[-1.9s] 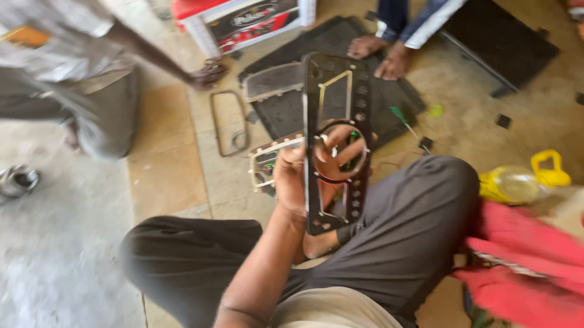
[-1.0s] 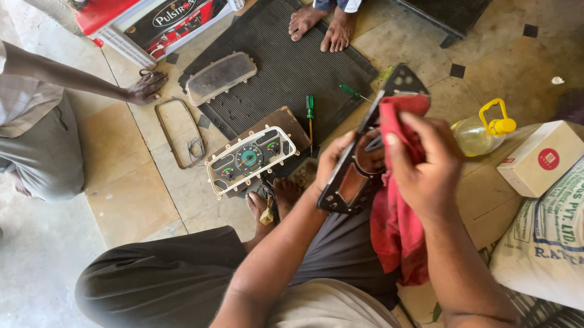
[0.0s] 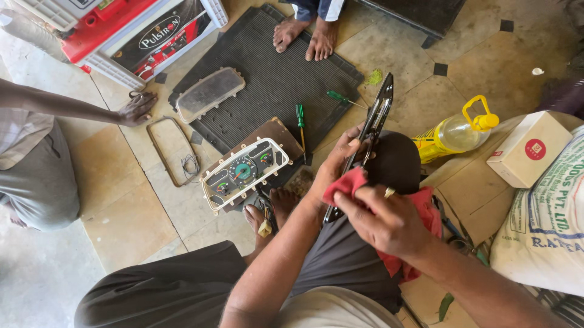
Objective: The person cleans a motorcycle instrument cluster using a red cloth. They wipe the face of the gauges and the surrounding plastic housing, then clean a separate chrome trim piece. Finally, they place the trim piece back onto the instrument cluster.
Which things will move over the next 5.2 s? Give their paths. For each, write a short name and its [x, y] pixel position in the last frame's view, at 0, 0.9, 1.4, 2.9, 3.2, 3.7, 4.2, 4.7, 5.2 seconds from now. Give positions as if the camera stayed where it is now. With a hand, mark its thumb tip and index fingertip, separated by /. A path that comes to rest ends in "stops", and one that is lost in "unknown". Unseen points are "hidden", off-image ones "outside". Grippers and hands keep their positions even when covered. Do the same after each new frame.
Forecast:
black gauge bezel with chrome trim: [363, 146] [369, 161] [368, 168] [358, 177] [361, 173] [367, 176] [359, 182] [355, 182] [352, 180]
red cloth: [412, 223] [415, 192] [434, 188] [409, 207] [408, 208] [416, 209] [450, 210] [442, 204] [435, 201]
left hand: [354, 141]/[367, 124] [368, 153]/[373, 133] [382, 192]/[357, 133] [335, 222]/[306, 169] [335, 224]/[305, 169] [336, 227]/[309, 171] [329, 226]/[305, 172] stops
right hand: [347, 208]/[338, 193] [404, 106]/[391, 95] [490, 121]/[498, 109] [408, 124]/[410, 115] [324, 174]/[321, 164] [330, 172]/[328, 162] [493, 134]/[496, 129] [377, 156]/[375, 150] [369, 166]/[367, 156]

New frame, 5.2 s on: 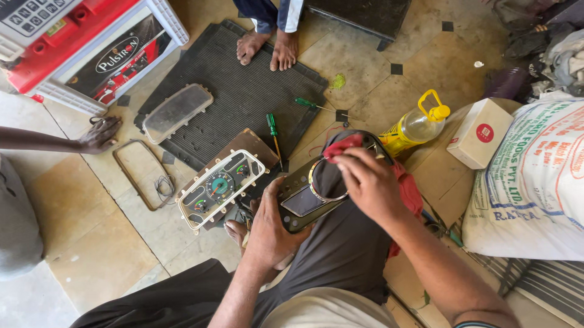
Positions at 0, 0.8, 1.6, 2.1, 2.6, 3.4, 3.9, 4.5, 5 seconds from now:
black gauge bezel with chrome trim: [328, 180] [333, 183] [333, 178] [334, 180] [333, 177] [343, 170] [340, 164] [346, 170] [345, 173]
red cloth: [405, 191] [397, 231] [393, 235] [393, 215] [397, 197] [385, 213] [380, 208] stops
left hand: [311, 225]/[281, 176] [308, 225]/[284, 176] [311, 223]/[282, 174] [309, 224]/[284, 172] [312, 221]/[284, 172] [318, 219]/[291, 168] [316, 215]/[289, 165] [325, 221]/[298, 167] [323, 223]/[296, 170]
right hand: [343, 166]/[339, 156] [387, 163]/[387, 156] [380, 173]/[381, 165] [367, 199]/[359, 192] [354, 202]/[347, 194] [314, 231]/[307, 224] [307, 218]/[300, 208] [307, 197]/[299, 187] [304, 201]/[296, 193]

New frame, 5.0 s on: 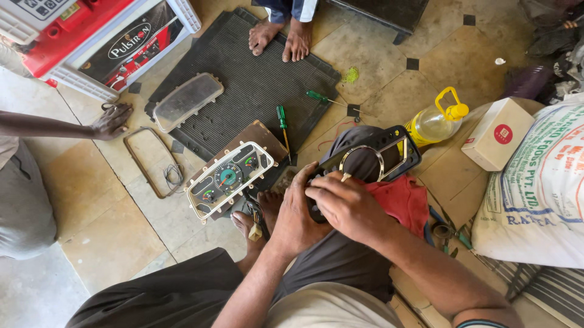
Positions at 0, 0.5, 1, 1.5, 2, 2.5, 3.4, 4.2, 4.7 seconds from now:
black gauge bezel with chrome trim: [361, 168] [351, 175] [370, 212] [325, 268] [350, 148] [381, 155] [376, 160] [371, 157] [372, 162]
red cloth: [400, 202] [419, 208] [429, 209] [428, 205] [417, 212] [409, 206] [404, 200] [400, 199] [419, 205]
left hand: [335, 216]/[311, 161] [329, 222]/[300, 167] [322, 270]/[287, 189] [231, 244]/[230, 217] [334, 199]/[298, 145] [354, 196]/[335, 147] [343, 206]/[328, 151] [342, 204]/[320, 150] [345, 206]/[322, 151]
right hand: [317, 194]/[310, 185] [439, 143]/[436, 138] [428, 173]/[423, 170] [438, 170]/[431, 171] [402, 180]/[402, 175] [334, 180]/[334, 171] [349, 217]/[340, 201] [374, 195]/[363, 180] [358, 156]/[361, 143]

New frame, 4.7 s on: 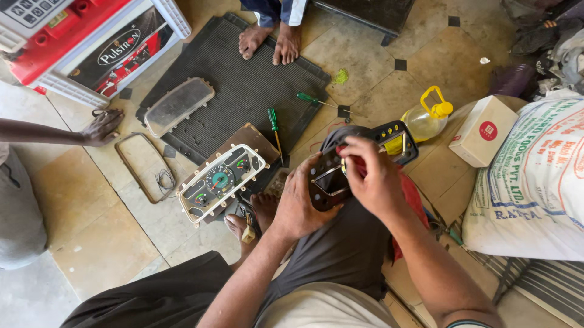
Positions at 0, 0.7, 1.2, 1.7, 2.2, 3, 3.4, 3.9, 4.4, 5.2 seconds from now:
black gauge bezel with chrome trim: [362, 162] [361, 166] [358, 163] [359, 163] [361, 161] [360, 166] [358, 165] [356, 166] [295, 228] [221, 264]
red cloth: [409, 202] [406, 206] [405, 213] [405, 193] [399, 208] [395, 194] [408, 208] [394, 225] [375, 212] [375, 212]
left hand: [338, 207]/[314, 154] [337, 209]/[314, 155] [335, 207]/[309, 156] [338, 207]/[311, 158] [337, 209]/[313, 160] [335, 210]/[311, 159] [334, 210]/[310, 158] [331, 211]/[308, 157] [263, 276]/[244, 212] [189, 312]/[171, 243]
right hand: [348, 157]/[350, 144] [424, 135]/[436, 121] [398, 134]/[406, 115] [364, 198]/[365, 180] [329, 174]/[329, 163] [356, 206]/[348, 198] [349, 175]/[352, 163] [381, 194]/[372, 186] [378, 153]/[380, 142] [228, 248]/[215, 238]

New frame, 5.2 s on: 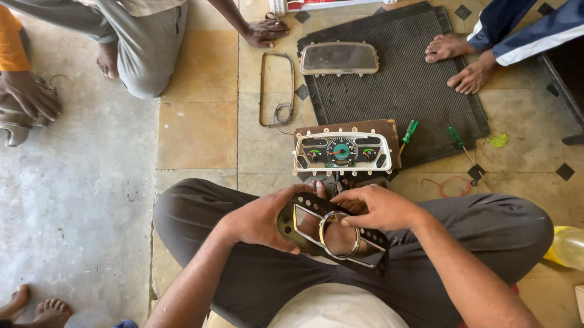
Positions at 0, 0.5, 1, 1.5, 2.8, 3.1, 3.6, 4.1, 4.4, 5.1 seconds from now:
black gauge bezel with chrome trim: [336, 234] [339, 198] [361, 151] [354, 151] [336, 158] [342, 157] [345, 151] [344, 150] [364, 121] [341, 147]
left hand: [295, 253]/[310, 185] [291, 215]/[269, 154] [286, 197]/[271, 159] [308, 181]/[292, 152] [278, 157]/[281, 141] [291, 149]/[291, 133] [295, 145]/[296, 134] [296, 144]/[296, 134] [303, 158]/[303, 152] [294, 140]/[295, 138]
right hand: [345, 225]/[333, 205] [357, 194]/[350, 183] [372, 163]/[379, 157] [361, 170]/[368, 164] [339, 181]/[345, 175] [341, 177]/[347, 174] [346, 167]/[351, 167] [347, 167]/[350, 165] [383, 134]/[383, 130] [333, 132]/[330, 129]

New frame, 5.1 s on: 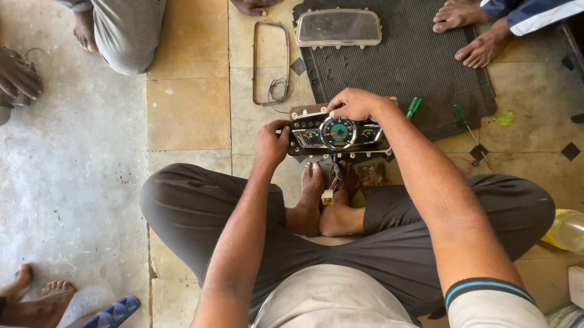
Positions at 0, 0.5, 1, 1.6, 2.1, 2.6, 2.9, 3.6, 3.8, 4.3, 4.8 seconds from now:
black gauge bezel with chrome trim: [338, 133] [338, 134] [338, 133] [341, 133] [338, 129] [339, 129] [339, 130] [339, 132] [339, 132] [341, 132] [347, 114]
left hand: [287, 127]/[289, 124] [291, 126]/[292, 121] [292, 126]/[292, 120] [290, 125]/[289, 119] [290, 130]/[286, 126] [290, 131]/[286, 127] [290, 131]/[285, 128] [292, 132]/[292, 130] [293, 133]/[292, 131] [293, 135]/[291, 132] [305, 67]/[292, 62]
right hand: [329, 118]/[325, 113] [330, 119]/[326, 114] [330, 117]/[326, 111] [375, 104]/[374, 96] [383, 124]/[385, 117] [384, 125]/[384, 119] [385, 124]/[387, 119] [385, 128]/[384, 122] [385, 128]/[384, 124] [386, 133]/[384, 123] [443, 118]/[445, 106]

